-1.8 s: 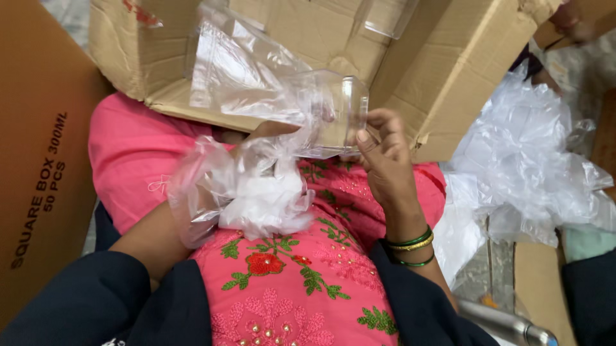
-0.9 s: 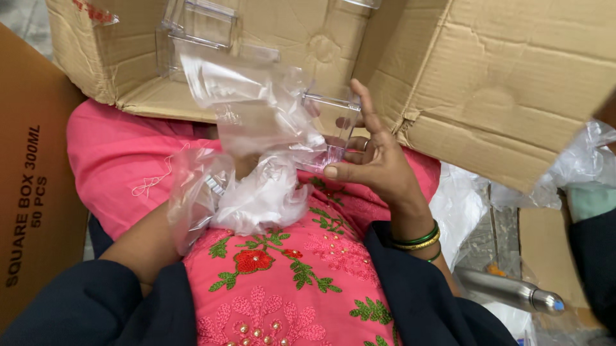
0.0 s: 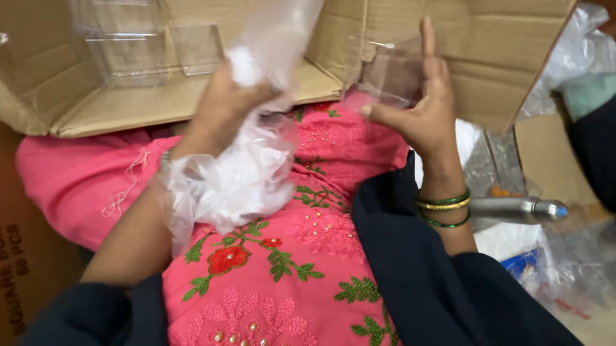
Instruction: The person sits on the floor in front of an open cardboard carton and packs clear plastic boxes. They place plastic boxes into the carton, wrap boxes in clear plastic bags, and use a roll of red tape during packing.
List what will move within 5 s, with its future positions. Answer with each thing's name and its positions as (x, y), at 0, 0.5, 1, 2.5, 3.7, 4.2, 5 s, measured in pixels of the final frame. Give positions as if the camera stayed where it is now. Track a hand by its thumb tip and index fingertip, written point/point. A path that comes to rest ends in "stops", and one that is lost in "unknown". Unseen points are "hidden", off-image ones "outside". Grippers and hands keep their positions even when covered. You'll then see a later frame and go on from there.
clear square plastic box: (387, 72) (367, 116) (380, 115) (380, 115) (380, 115) hidden hidden
bunch of clear plastic bags: (234, 183) (224, 176) (240, 171) (263, 175) (268, 171) (242, 176) (242, 168)
clear plastic bag: (277, 40) (275, 16) (331, 51) (331, 92) (367, 70) (347, 153) (350, 199)
left hand: (279, 84)/(278, 53) (281, 61)/(301, 49) (303, 122)/(318, 111) (313, 114)/(313, 110) (316, 90)/(326, 95) (317, 79)/(319, 81) (326, 102)/(322, 114)
right hand: (359, 117)/(425, 29) (345, 152)/(387, 82) (487, 97)/(471, 93) (403, 91)/(401, 77) (384, 130)/(377, 110) (359, 127)/(332, 119) (374, 167)/(337, 150)

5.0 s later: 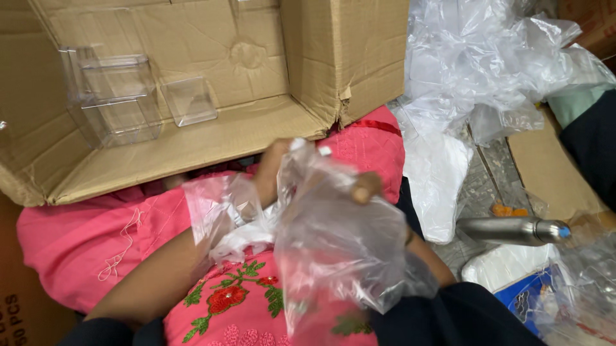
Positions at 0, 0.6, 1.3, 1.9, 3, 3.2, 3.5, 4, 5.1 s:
small clear plastic box: (190, 101) (190, 101) (190, 101) hidden (276, 141) (313, 175) (408, 120) hidden hidden
bunch of clear plastic bags: (231, 219) (220, 209) (188, 261) (188, 184) (169, 239) (169, 239) (169, 239) (150, 231) (148, 218)
clear plastic bag: hidden hidden (214, 192) (231, 106) (284, 140) (323, 181) (414, 112) hidden hidden
left hand: (311, 144)/(309, 155) (196, 84)/(195, 71) (160, 171)/(159, 167) (174, 87)/(169, 88) (221, 106)/(231, 120) (273, 141)/(270, 145) (263, 138)/(248, 129) (136, 131)/(137, 119) (118, 136)/(111, 134)
right hand: (360, 209)/(324, 194) (435, 98)/(456, 99) (232, 155)/(230, 157) (216, 48)/(213, 33) (294, 132)/(263, 128) (326, 147)/(296, 140) (431, 99)/(413, 88) (473, 62)/(497, 60) (180, 84)/(150, 37)

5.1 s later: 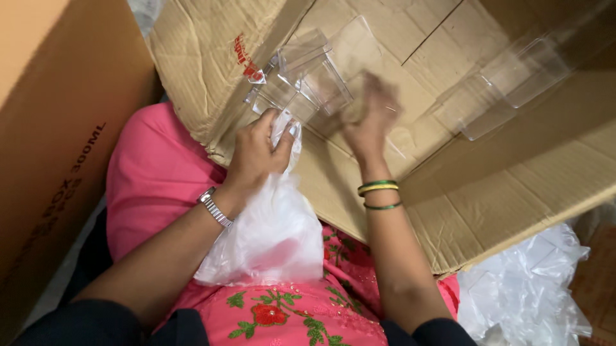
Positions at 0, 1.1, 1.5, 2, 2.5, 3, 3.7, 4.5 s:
clear square plastic box: (324, 85) outside outside outside outside outside outside outside
bunch of clear plastic bags: (265, 231) (322, 273) (367, 283) stops
clear plastic bag: hidden (350, 266) (353, 329) (359, 325) (364, 336) (363, 332) (376, 304) outside
left hand: (290, 130)/(284, 121) (420, 244)/(434, 222) (443, 300)/(457, 275) (448, 279)/(450, 266) (455, 305)/(452, 304) (446, 289)/(436, 284) (410, 262)/(406, 262) (439, 316)/(431, 304)
right hand: (342, 113)/(370, 75) (416, 336)/(448, 332) (463, 324)/(472, 333) (468, 318)/(476, 327) (481, 326)/(469, 323) outside (447, 309)/(461, 306) outside/(419, 324)

